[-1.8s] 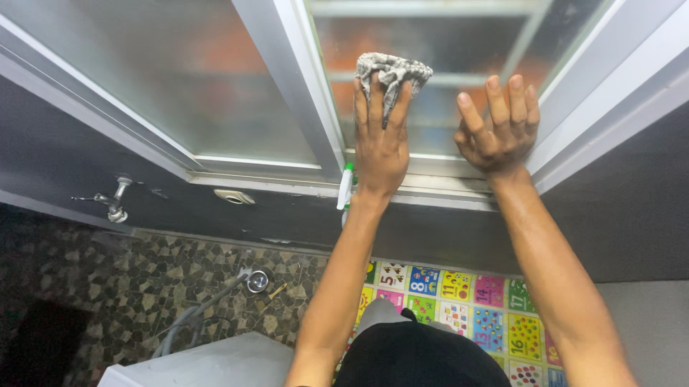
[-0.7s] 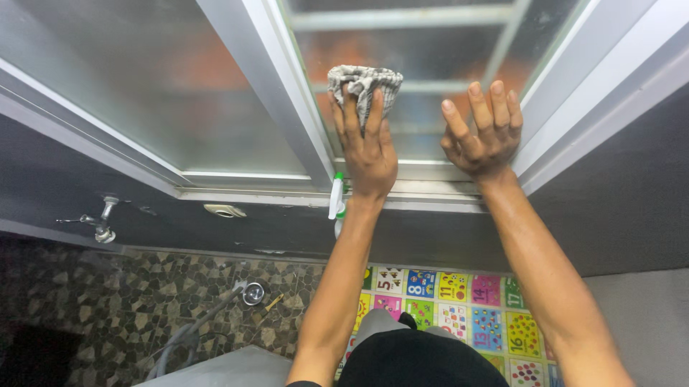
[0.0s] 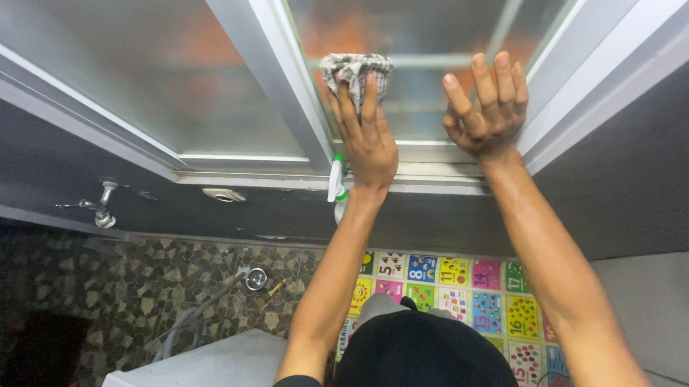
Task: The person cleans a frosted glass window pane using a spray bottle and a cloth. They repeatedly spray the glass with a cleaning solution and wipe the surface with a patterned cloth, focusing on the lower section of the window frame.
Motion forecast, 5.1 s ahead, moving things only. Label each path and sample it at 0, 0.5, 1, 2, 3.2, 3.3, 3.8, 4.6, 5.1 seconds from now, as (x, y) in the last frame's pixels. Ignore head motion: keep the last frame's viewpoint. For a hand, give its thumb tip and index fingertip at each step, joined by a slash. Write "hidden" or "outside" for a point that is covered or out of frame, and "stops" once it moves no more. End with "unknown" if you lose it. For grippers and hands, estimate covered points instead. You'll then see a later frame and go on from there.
grey and white patterned cloth: (356, 75) (343, 85) (370, 103) (364, 68) (354, 92) (360, 84) (339, 94) (358, 77) (354, 101)
left hand: (378, 111)/(372, 83) (365, 114)/(359, 90) (383, 129)/(387, 110) (386, 106)/(382, 80) (375, 120)/(369, 98) (385, 113)/(376, 91) (365, 119)/(353, 100) (383, 108)/(376, 89) (374, 126)/(370, 109)

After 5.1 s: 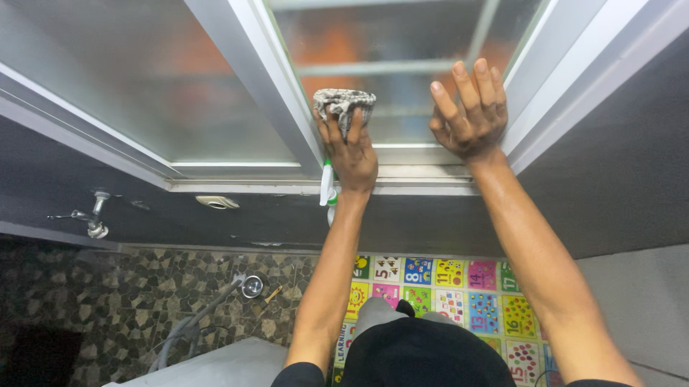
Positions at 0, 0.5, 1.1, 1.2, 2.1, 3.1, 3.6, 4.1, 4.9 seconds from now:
grey and white patterned cloth: (343, 105) (348, 102) (375, 111) (363, 111) (338, 91) (371, 88) (344, 92) (332, 103) (335, 90)
left hand: (364, 129)/(359, 113) (364, 128)/(365, 109) (381, 139)/(392, 118) (371, 138)/(380, 119) (364, 118)/(356, 97) (380, 120)/(389, 97) (368, 120)/(361, 99) (353, 129)/(349, 106) (367, 116)/(350, 94)

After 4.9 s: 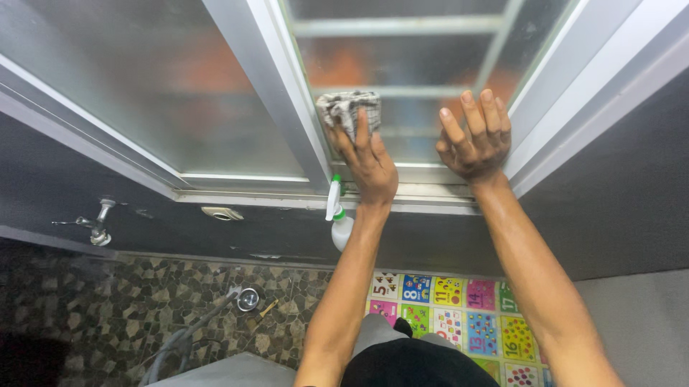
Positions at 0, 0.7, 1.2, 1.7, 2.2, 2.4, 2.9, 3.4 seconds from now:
grey and white patterned cloth: (349, 111) (379, 101) (358, 115) (353, 130) (345, 139) (345, 134) (358, 136) (389, 137)
left hand: (378, 136)/(363, 116) (400, 134)/(394, 111) (381, 139)/(371, 118) (373, 154)/(362, 134) (370, 157)/(353, 138) (371, 151)/(353, 133) (384, 158)/(370, 137) (394, 169)/(403, 142)
right hand: (441, 132)/(441, 109) (441, 128)/(440, 110) (440, 129)/(439, 109) (437, 131)/(441, 106) (441, 130)/(446, 104) (440, 131)/(445, 104) (441, 129)/(441, 105) (425, 172)/(422, 151)

